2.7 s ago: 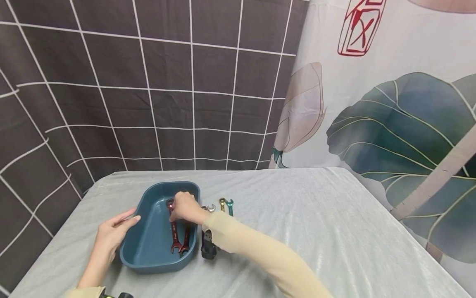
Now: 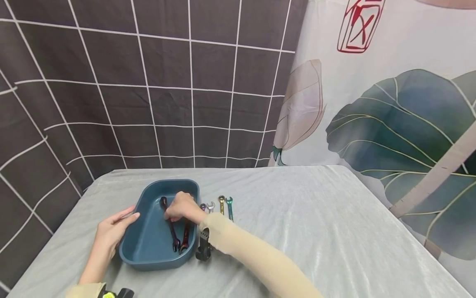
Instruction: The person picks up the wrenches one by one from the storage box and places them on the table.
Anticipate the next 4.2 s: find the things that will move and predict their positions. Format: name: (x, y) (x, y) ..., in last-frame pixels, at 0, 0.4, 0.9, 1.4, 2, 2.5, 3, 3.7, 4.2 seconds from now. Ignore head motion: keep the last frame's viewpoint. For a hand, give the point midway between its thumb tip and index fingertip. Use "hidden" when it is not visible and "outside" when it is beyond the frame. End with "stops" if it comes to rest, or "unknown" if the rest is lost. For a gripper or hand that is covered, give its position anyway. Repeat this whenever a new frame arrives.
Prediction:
red combination wrench: (170, 223) (171, 222) (168, 217) (165, 212) (162, 215) (164, 218) (168, 216) (184, 211) (197, 208)
right hand: (172, 219) (171, 215) (164, 211) (162, 204) (159, 207) (161, 209) (166, 206) (182, 199) (195, 197)

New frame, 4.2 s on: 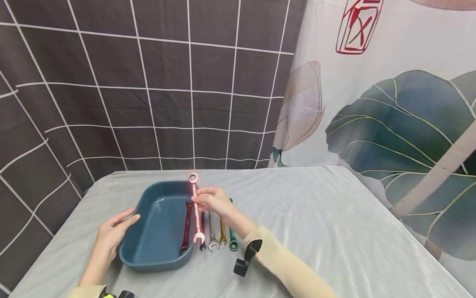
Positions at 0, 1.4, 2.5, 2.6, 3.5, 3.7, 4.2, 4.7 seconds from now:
red combination wrench: (196, 209) (216, 213) (229, 215) (230, 215) (237, 218) stops
right hand: (195, 198) (215, 204) (228, 205) (229, 205) (237, 208) (238, 209) stops

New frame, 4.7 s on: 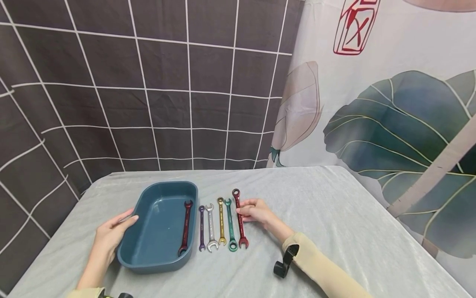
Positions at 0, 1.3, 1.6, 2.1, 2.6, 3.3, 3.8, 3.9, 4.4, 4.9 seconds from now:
right hand: (240, 210) (241, 213) (243, 213) (245, 213) (245, 214) (237, 213) (235, 214) (234, 214) (226, 212) (214, 209)

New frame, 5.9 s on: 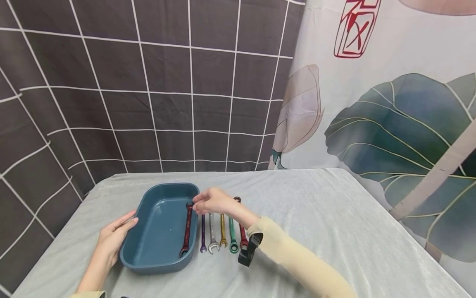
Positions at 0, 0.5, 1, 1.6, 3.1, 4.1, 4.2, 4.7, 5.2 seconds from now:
red combination wrench: (188, 229) (188, 229) (188, 229) (188, 229) (188, 229) (180, 231) (180, 230) (180, 231) (177, 231)
right hand: (195, 207) (184, 210) (179, 214) (178, 219) (184, 218) (180, 219) (180, 219) (179, 221) (176, 224)

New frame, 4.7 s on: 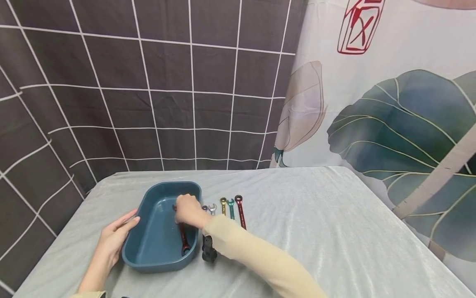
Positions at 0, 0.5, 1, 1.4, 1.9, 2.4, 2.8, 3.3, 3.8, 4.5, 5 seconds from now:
red combination wrench: (181, 229) (178, 230) (178, 229) (176, 230) (174, 231) (174, 229) (172, 225) (167, 219) (167, 214) (174, 206) (181, 200)
right hand: (181, 220) (177, 223) (177, 223) (175, 225) (172, 227) (172, 226) (165, 219) (161, 209) (163, 205) (174, 196) (183, 190)

